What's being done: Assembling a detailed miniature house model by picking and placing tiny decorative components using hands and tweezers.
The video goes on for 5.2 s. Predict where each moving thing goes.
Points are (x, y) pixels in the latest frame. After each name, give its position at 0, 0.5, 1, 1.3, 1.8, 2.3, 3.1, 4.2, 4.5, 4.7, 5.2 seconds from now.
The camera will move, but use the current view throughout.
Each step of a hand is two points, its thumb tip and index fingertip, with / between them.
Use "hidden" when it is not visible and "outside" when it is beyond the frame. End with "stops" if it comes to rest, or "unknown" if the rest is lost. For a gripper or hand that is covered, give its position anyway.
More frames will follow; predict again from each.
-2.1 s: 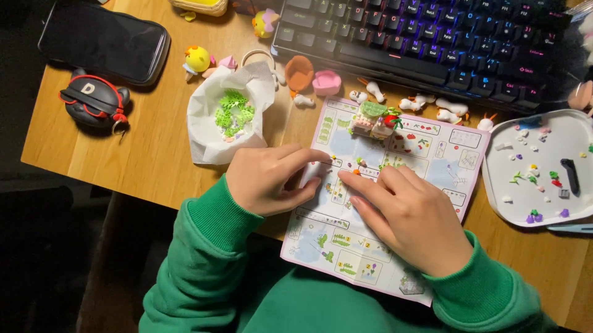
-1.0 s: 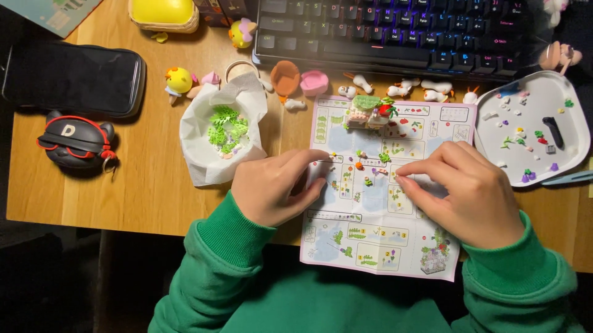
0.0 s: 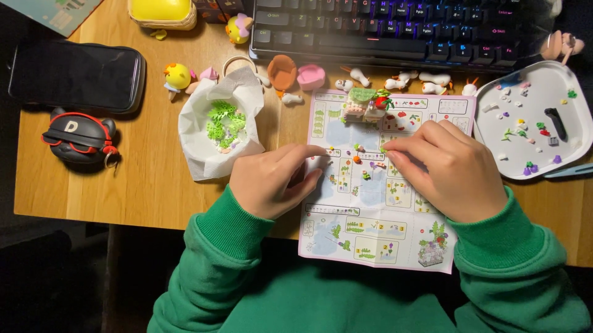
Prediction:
small green leaf piece: (383, 150) (393, 154) (396, 153) (397, 153) (400, 147) (400, 157) (391, 173) (377, 169) (371, 170) (370, 171) (383, 166)
tiny white connector piece: (330, 164) (330, 164) (326, 157) (324, 153) (319, 146) (303, 139) (358, 171) (368, 170) (364, 175) (364, 176) (360, 164)
left hand: (314, 168)/(322, 157) (317, 167)/(319, 160) (323, 165)/(321, 159) (325, 163)/(321, 164) (311, 147)/(312, 151) (298, 142)/(300, 142) (351, 176)/(350, 174) (356, 179)/(361, 171) (356, 180)/(360, 172) (357, 182)/(361, 174) (353, 168)/(353, 162)
right hand: (391, 153)/(393, 147) (401, 160)/(400, 154) (400, 159)/(406, 153) (398, 162)/(405, 148) (402, 151)/(405, 147) (407, 161)/(405, 154) (396, 175)/(391, 172) (388, 169)/(398, 181) (377, 172)/(374, 180) (375, 171)/(367, 176) (393, 167)/(384, 165)

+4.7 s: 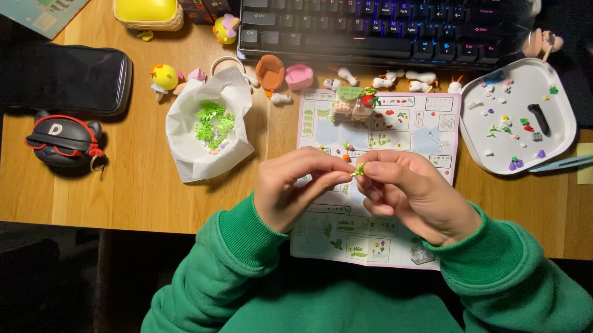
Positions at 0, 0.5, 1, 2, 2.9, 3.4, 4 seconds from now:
small green leaf piece: (359, 169) (372, 164) (362, 158) (359, 166) (359, 162) (361, 165) (363, 169)
tiny white connector piece: (353, 174) (349, 162) hidden hidden hidden hidden hidden
left hand: (346, 180)/(350, 172) (343, 166)/(342, 160) (341, 162)/(348, 152) (340, 175)/(350, 164) (345, 172)/(355, 159) (343, 167)/(351, 164) (355, 178)/(357, 158)
right hand: (365, 170)/(357, 175) (382, 165)/(373, 163) (371, 159)/(365, 157) (363, 166)/(351, 173) (362, 164)/(351, 171) (364, 165)/(356, 172) (367, 167)/(349, 179)

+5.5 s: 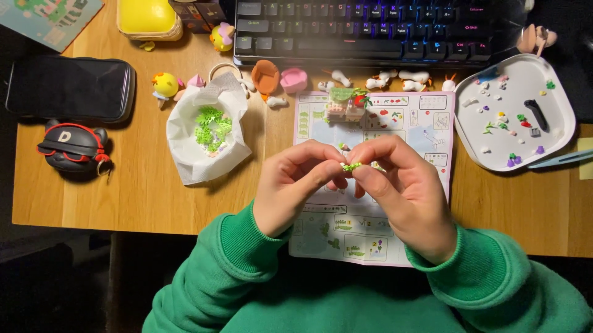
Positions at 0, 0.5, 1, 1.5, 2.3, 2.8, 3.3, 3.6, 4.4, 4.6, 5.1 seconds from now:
small green leaf piece: (351, 166) (351, 166) (351, 146) (350, 144) (355, 170) (355, 177) (359, 178) (362, 180) (357, 161) (356, 161) (350, 151)
left hand: (339, 166)/(343, 165) (338, 166)/(343, 167) (340, 148)/(345, 147) (343, 149)/(345, 147) (342, 174)/(347, 171) (342, 179)/(348, 177) (346, 183)/(348, 178) (349, 186)/(350, 181) (341, 170)/(352, 160) (341, 168)/(352, 160) (336, 161)/(344, 150)
right hand: (361, 169)/(356, 166) (362, 169)/(355, 168) (360, 148)/(353, 146) (359, 146)/(354, 144) (360, 174)/(361, 168) (362, 182)/(360, 172) (365, 188)/(366, 169) (369, 190)/(367, 168) (364, 162)/(358, 170) (362, 161)/(356, 172) (354, 155)/(347, 163)

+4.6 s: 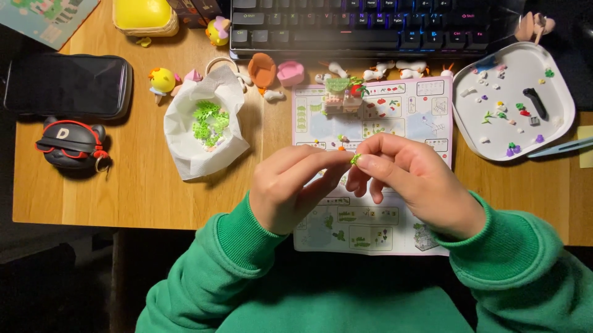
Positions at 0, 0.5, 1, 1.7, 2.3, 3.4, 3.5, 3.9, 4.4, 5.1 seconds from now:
small green leaf piece: (355, 159) (349, 149) (346, 146) (319, 132) (336, 147) (320, 131) (320, 130) (325, 134) (337, 153) (343, 159)
small round orange piece: (341, 149) hidden hidden hidden (355, 152) (362, 144) (365, 144) (381, 143) (340, 151) (342, 152)
left hand: (340, 167)/(350, 158) (335, 160)/(342, 148) (336, 155)/(338, 148) (309, 139)/(308, 132) (328, 156)/(326, 148) (311, 138)/(315, 134) (310, 137)/(316, 133) (314, 139)/(318, 135) (327, 159)/(328, 154) (330, 163)/(331, 158)
right hand: (361, 159)/(356, 170) (353, 153)/(346, 161) (353, 150)/(345, 155) (344, 157)/(344, 153) (363, 156)/(361, 147) (367, 146)/(367, 141) (370, 147)/(370, 140) (389, 146)/(387, 137) (349, 153)/(345, 146) (352, 154)/(348, 149)

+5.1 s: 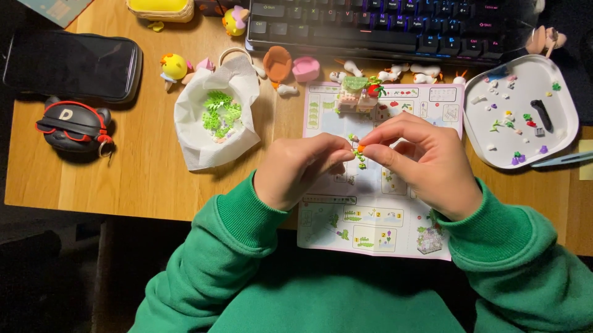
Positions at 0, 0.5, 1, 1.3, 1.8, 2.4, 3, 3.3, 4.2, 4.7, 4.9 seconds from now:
small green leaf piece: (359, 155) (358, 159) (355, 154) (356, 147) (321, 123) (317, 116) (297, 107) (301, 111) (310, 119) stops
small round orange piece: (360, 148) (358, 151) (355, 147) (353, 142) (315, 118) (312, 110) (289, 105) (293, 107) (305, 115) stops
left hand: (347, 159)/(346, 155) (346, 159)/(345, 155) (344, 158)/(345, 150) (346, 150)/(344, 146) (312, 124)/(313, 127) (307, 119)/(309, 119) (283, 114)/(290, 110) (287, 119)/(294, 113) (298, 124)/(302, 122) stops
right hand: (368, 151)/(365, 146) (365, 154)/(362, 147) (362, 153)/(359, 143) (364, 147)/(359, 136) (374, 149)/(366, 140) (373, 146)/(368, 139) (374, 145)/(368, 141) (379, 140)/(374, 137) (368, 156)/(363, 150) (374, 156)/(372, 151) (370, 163)/(369, 156)

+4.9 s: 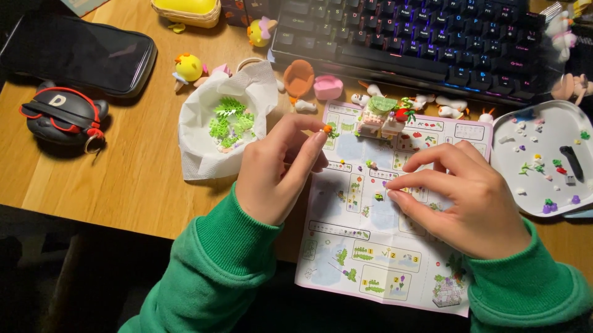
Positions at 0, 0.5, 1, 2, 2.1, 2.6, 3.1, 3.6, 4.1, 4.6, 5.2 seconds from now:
small green leaf piece: (332, 131) (328, 126) (325, 127) (336, 145) (333, 145) (332, 150) (334, 150) (341, 149) stops
small round orange piece: (327, 129) (318, 121) (316, 122) (332, 141) (330, 142) (330, 146) (332, 147) (336, 154) stops
left hand: (321, 137)/(323, 136) (313, 133)/(315, 131) (311, 133)/(313, 132) (326, 149)/(323, 148) (324, 150)/(322, 147) (323, 153)/(324, 145) (325, 153)/(325, 146) (322, 150)/(323, 142) (317, 187)/(316, 170) (329, 198)/(321, 184) (330, 201)/(322, 187)
right hand: (392, 194)/(392, 186) (401, 187)/(396, 176) (402, 178)/(396, 169) (415, 170)/(410, 164) (415, 168)/(410, 163) (417, 171)/(410, 163) (418, 170)/(412, 161) (419, 174)/(413, 164) (422, 179)/(416, 168) (426, 178)/(418, 165) (429, 172)/(423, 164)

